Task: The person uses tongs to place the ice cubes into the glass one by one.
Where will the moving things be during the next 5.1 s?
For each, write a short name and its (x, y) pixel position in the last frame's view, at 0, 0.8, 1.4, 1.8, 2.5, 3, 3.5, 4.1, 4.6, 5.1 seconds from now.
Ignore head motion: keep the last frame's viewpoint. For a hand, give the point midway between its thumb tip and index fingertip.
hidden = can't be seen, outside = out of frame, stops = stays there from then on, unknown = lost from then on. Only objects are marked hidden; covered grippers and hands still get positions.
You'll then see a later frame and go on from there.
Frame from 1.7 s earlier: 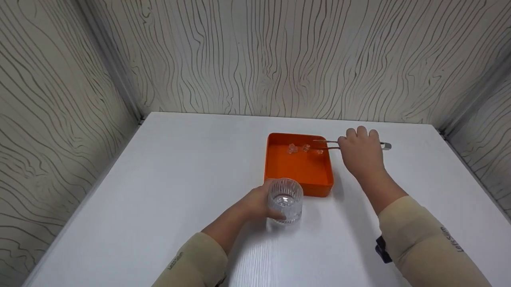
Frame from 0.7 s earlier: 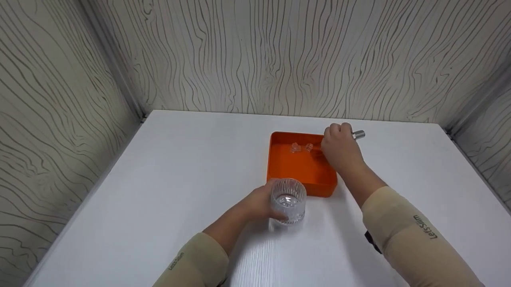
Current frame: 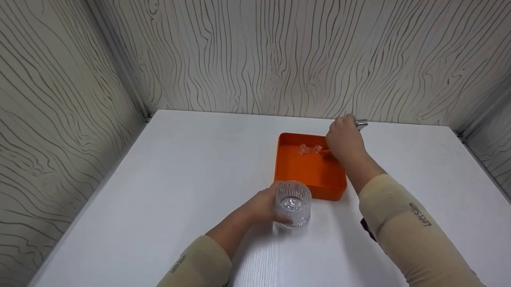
metal tongs: (339, 140) (337, 147) (345, 145) (344, 149) (341, 159) (340, 166) (336, 166) (334, 167) (333, 168) (337, 165)
right hand: (350, 146) (347, 153) (355, 150) (355, 153) (351, 168) (348, 175) (343, 176) (341, 178) (341, 178) (346, 175)

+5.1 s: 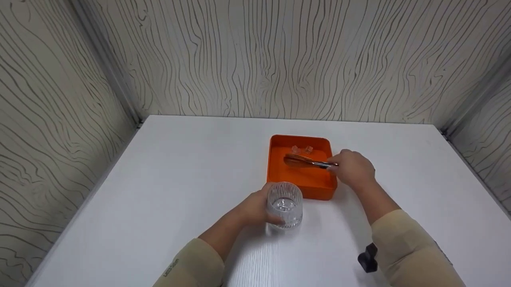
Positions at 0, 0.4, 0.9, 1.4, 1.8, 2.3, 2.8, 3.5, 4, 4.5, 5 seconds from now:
metal tongs: (327, 165) (335, 160) (336, 163) (336, 176) (338, 186) (338, 190) (338, 191) (341, 171) (342, 157) stops
right hand: (336, 175) (344, 172) (348, 174) (346, 187) (347, 197) (347, 202) (347, 201) (352, 184) (354, 169) (355, 165) (351, 164)

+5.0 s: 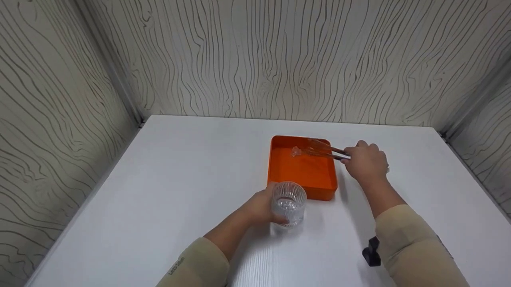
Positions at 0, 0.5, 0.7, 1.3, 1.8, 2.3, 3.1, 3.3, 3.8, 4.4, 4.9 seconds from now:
metal tongs: (343, 155) (337, 156) (337, 156) (335, 158) (331, 164) (330, 167) (334, 166) (332, 167) (328, 171) stops
clear ice cube: (311, 151) (311, 151) (311, 151) hidden hidden (294, 166) stops
right hand: (351, 165) (348, 166) (347, 166) (344, 167) (339, 173) (338, 177) (342, 175) (341, 177) (336, 181) (333, 184) (336, 180)

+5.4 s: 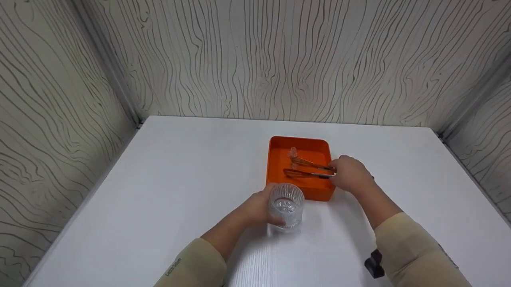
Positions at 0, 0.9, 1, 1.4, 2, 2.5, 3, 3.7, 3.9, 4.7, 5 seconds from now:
metal tongs: (328, 171) (331, 170) (332, 170) (329, 173) (332, 170) (334, 169) (341, 167) (342, 171) (341, 176) stops
clear ice cube: (294, 167) (292, 171) (292, 171) (292, 172) (293, 172) (293, 171) (295, 170) (290, 181) (288, 185) hidden hidden
right hand: (338, 184) (339, 181) (340, 181) (338, 184) (341, 182) (343, 179) (350, 177) (352, 183) (350, 187) (345, 190) (346, 189)

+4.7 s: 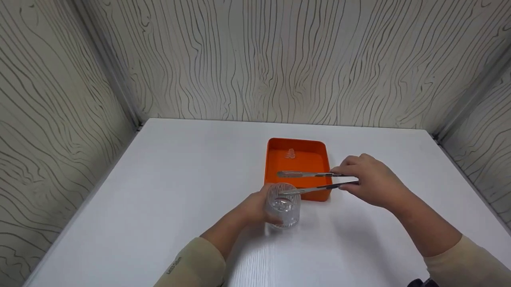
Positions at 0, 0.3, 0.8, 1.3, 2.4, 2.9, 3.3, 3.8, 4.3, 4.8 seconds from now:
metal tongs: (334, 180) (335, 178) (335, 175) (335, 162) (324, 162) (321, 163) (320, 164) (322, 165) (327, 163) (334, 159)
right hand: (341, 189) (342, 188) (344, 185) (347, 174) (335, 172) (333, 172) (331, 174) (332, 174) (336, 171) (342, 169)

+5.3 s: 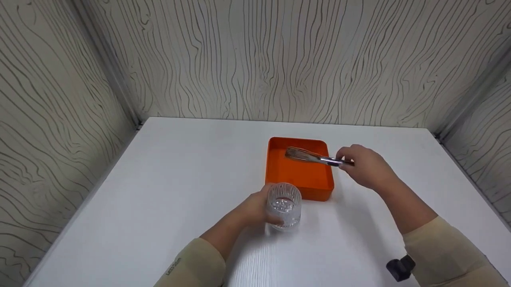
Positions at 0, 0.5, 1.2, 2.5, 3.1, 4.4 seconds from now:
metal tongs: (335, 162) (330, 176) (329, 187) (331, 175) (333, 159) (318, 159)
right hand: (344, 172) (341, 185) (338, 198) (342, 185) (343, 170) (329, 167)

